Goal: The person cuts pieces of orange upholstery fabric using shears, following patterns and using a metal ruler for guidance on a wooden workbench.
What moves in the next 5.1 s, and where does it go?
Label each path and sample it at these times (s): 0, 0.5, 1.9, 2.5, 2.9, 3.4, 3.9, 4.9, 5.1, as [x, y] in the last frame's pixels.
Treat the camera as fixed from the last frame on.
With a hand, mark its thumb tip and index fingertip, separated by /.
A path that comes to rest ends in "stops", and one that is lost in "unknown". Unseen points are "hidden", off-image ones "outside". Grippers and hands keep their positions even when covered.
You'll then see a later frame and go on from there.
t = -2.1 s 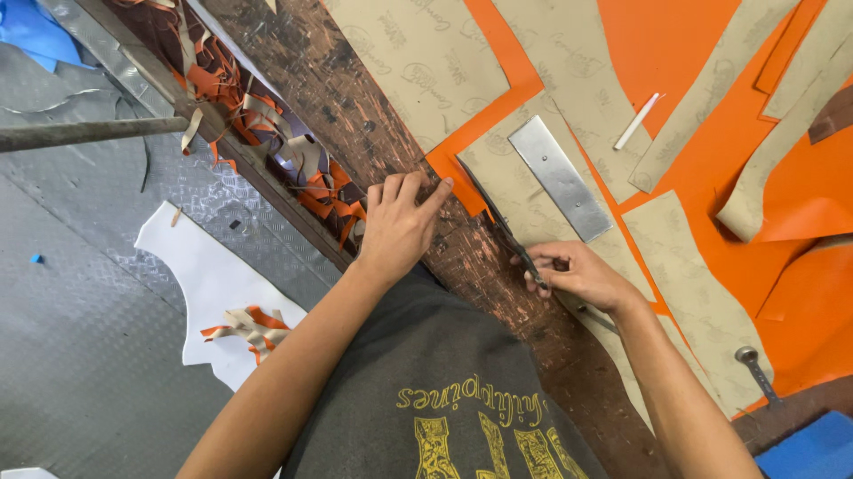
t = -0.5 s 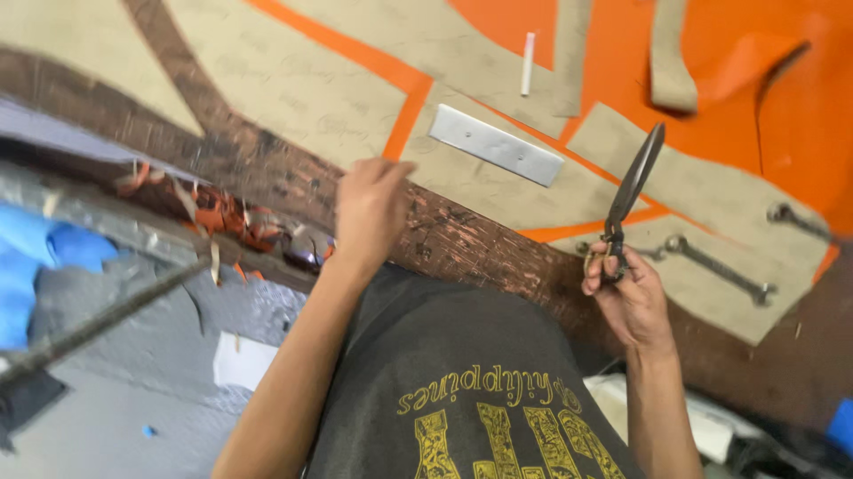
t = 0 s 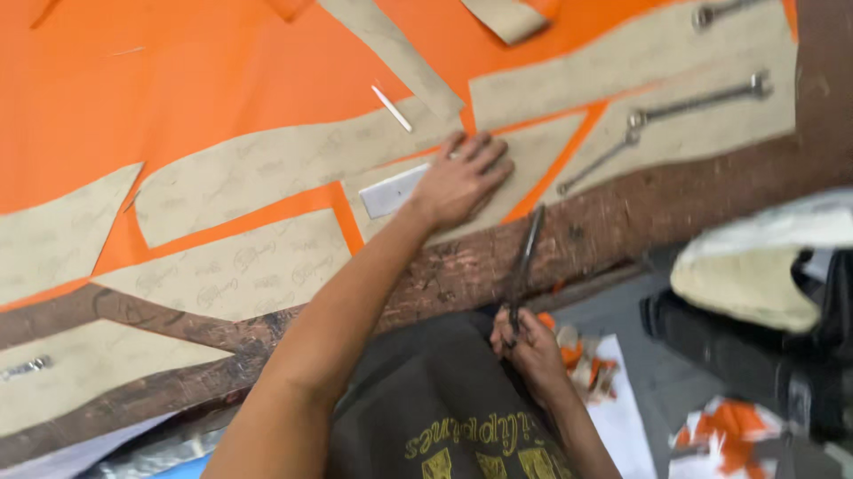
large black shears: [521, 273] [462, 292] [449, 255] [466, 237] [473, 229] [478, 221] [485, 215] [502, 194] [507, 191]
left hand: [490, 193]/[508, 168] [483, 192]/[506, 164] [472, 191]/[490, 164] [472, 192]/[490, 164] [473, 191]/[492, 163] [472, 175]/[510, 143] [466, 173]/[516, 134] [463, 180]/[515, 133] [460, 184]/[515, 132]
right hand: [507, 345]/[499, 324] [446, 342]/[437, 329] [416, 298]/[413, 280] [432, 285]/[430, 266] [438, 285]/[437, 261] [448, 276]/[443, 259] [456, 267]/[453, 249] [471, 258]/[470, 227] [479, 254]/[478, 222]

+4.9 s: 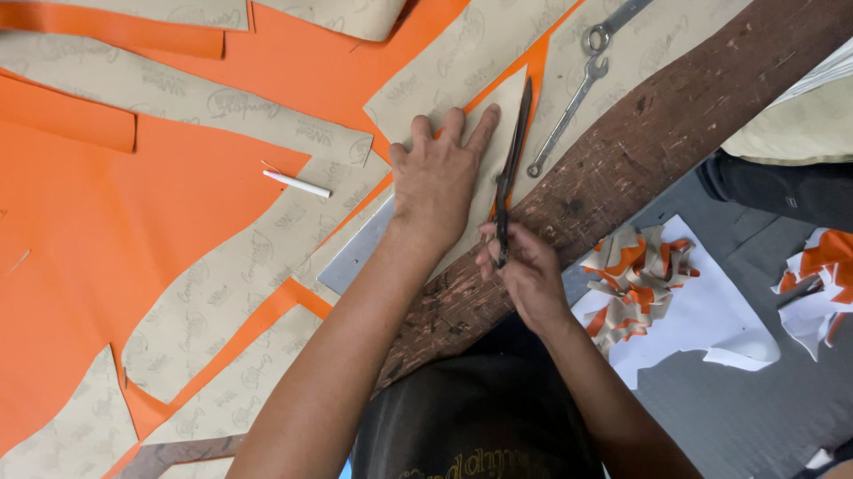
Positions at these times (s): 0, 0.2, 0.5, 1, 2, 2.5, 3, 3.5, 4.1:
large black shears: [507, 178] [512, 172] [514, 161] [522, 156] outside outside outside outside outside
left hand: [451, 192]/[490, 107] [450, 199]/[489, 106] [461, 204]/[489, 106] [477, 208]/[493, 111] [568, 162]/[561, 110] [570, 159]/[570, 103] [577, 157]/[572, 105] [582, 160]/[571, 111] [581, 156]/[566, 124]
right hand: [499, 268]/[484, 234] [507, 260]/[491, 224] [508, 249]/[492, 216] [518, 234]/[505, 212] outside outside outside outside outside

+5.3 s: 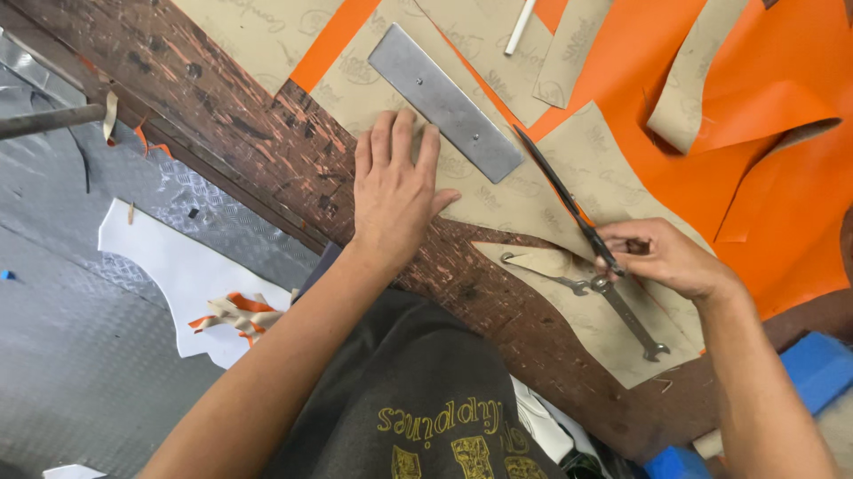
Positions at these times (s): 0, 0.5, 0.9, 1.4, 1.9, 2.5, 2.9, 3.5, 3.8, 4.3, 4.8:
large black shears: [572, 208] [561, 189] [555, 183] [533, 150] [528, 142] [506, 118] [501, 121] [541, 179] [475, 249] [339, 266] [356, 200]
left hand: [455, 199]/[431, 127] [459, 204]/[438, 135] [460, 201]/[432, 131] [461, 198]/[435, 133] [437, 170]/[410, 95] [437, 177]/[395, 68] [436, 182]/[396, 75] [439, 180]/[410, 88] [404, 156]/[427, 125] [393, 114]/[402, 106] [381, 155]/[374, 163]
right hand: [613, 265]/[594, 250] [603, 254]/[585, 245] [594, 233]/[579, 223] [575, 205]/[551, 195] [567, 193]/[544, 184] [549, 177]/[528, 169] [546, 176]/[522, 169] [572, 237]/[553, 231] [478, 317]/[466, 299] [316, 317]/[308, 294] [309, 242]/[311, 222]

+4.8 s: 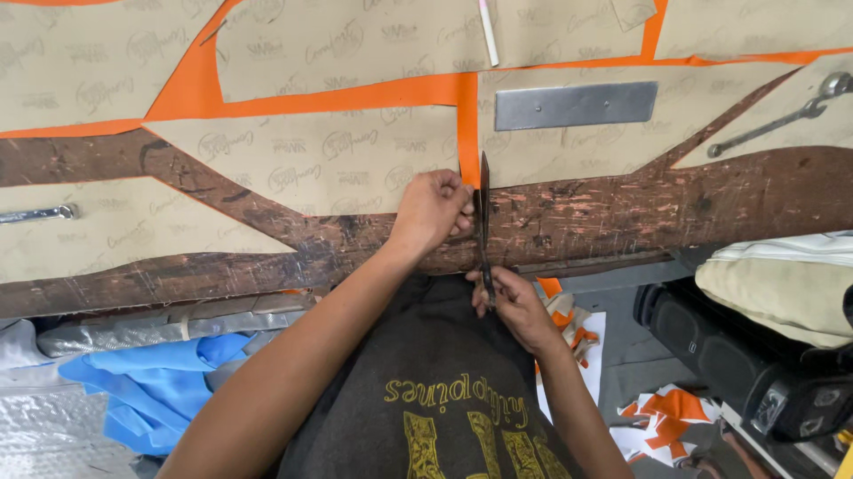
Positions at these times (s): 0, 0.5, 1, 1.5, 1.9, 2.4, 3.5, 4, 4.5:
large black shears: [485, 237] [489, 206] [493, 189] [487, 165] [487, 164] [525, 209] outside outside outside
flat metal ruler plate: [576, 105] [576, 105] [576, 105] [576, 105] [576, 105] [576, 105] [618, 111] [578, 175] [752, 46]
left hand: [470, 191]/[471, 202] [468, 193]/[468, 202] [469, 192]/[469, 201] [466, 193]/[466, 201] [466, 195]/[467, 203] [471, 219]/[465, 228] [650, 139]/[669, 95] [602, 163]/[610, 136] [785, 42]/[810, 22]
right hand: [484, 296]/[472, 281] [491, 274]/[475, 258] [494, 251]/[479, 233] [491, 230]/[473, 216] [491, 232]/[475, 217] [525, 269]/[507, 251] outside [846, 73]/[850, 71] outside

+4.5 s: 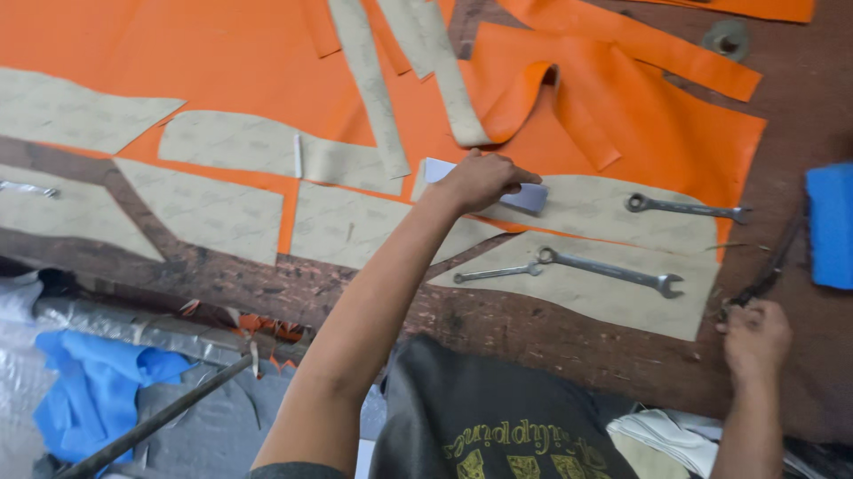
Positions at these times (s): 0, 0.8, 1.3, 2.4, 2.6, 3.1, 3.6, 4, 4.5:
flat metal ruler plate: [485, 185] [516, 154] stops
white marking pencil: [297, 156] [297, 156] [297, 156] hidden hidden hidden hidden hidden [337, 138]
pointed beige-backed orange fabric piece: [367, 229] [396, 213] [412, 218] [315, 159] [316, 160] [261, 116] [275, 110] [276, 109] [284, 121]
left hand: [511, 189]/[536, 181] [345, 231]/[314, 213] [361, 230]/[340, 212] [291, 174]/[252, 137] [292, 179]/[249, 131] [227, 126]/[200, 92] [293, 178]/[286, 146] [278, 151]/[279, 143] [266, 110]/[256, 82]
right hand: [732, 306]/[738, 306] [648, 255]/[665, 226] [503, 228]/[504, 212] [370, 197]/[380, 169] [357, 218]/[375, 182] [322, 143]/[314, 120] [314, 140]/[315, 107] [322, 142]/[328, 126] [312, 146]/[312, 136]

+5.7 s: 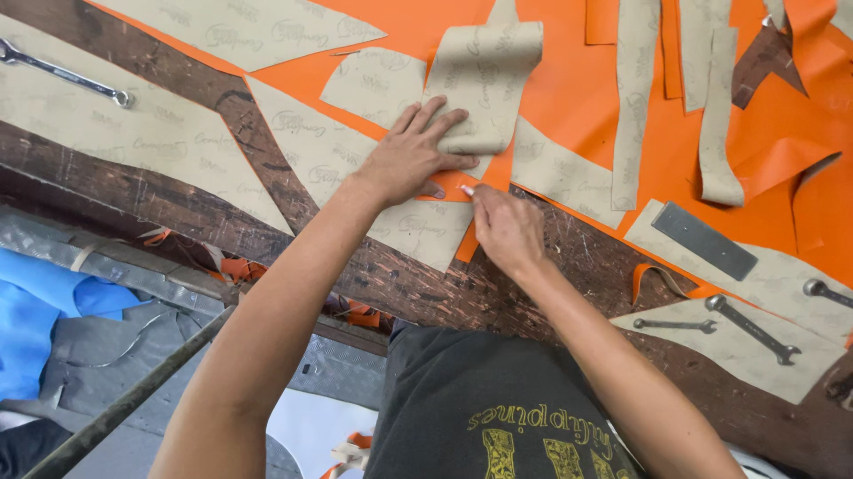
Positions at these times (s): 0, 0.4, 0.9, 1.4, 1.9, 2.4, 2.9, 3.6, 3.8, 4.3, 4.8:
white marking pencil: [469, 192] [480, 194] [540, 237] [551, 225] [572, 217] [516, 231] [501, 204] [450, 209] [425, 210] [437, 202] [521, 251]
pointed beige-backed orange fabric piece: [473, 113] [476, 109] [471, 130] [498, 1] hidden hidden hidden hidden hidden hidden hidden
angular beige-backed orange fabric panel: [333, 166] [333, 166] [333, 166] [333, 166] [333, 166] [333, 166] [333, 166] [364, 171] [359, 162] [355, 165] [371, 162]
left hand: [435, 197]/[475, 163] [434, 194]/[475, 160] [466, 160]/[458, 108] outside outside [447, 211]/[426, 184] [443, 221]/[424, 201] [388, 198]/[364, 170] [440, 237]/[416, 188] [439, 237]/[414, 187] [397, 197]/[355, 160]
right hand: [478, 197]/[475, 194] [488, 204]/[489, 206] [548, 246]/[547, 233] [561, 233]/[563, 219] [587, 210]/[574, 210] [527, 219]/[517, 221] [516, 210]/[509, 221] [466, 215]/[458, 203] [443, 217]/[435, 204] [454, 209]/[447, 199] [526, 255]/[515, 245]

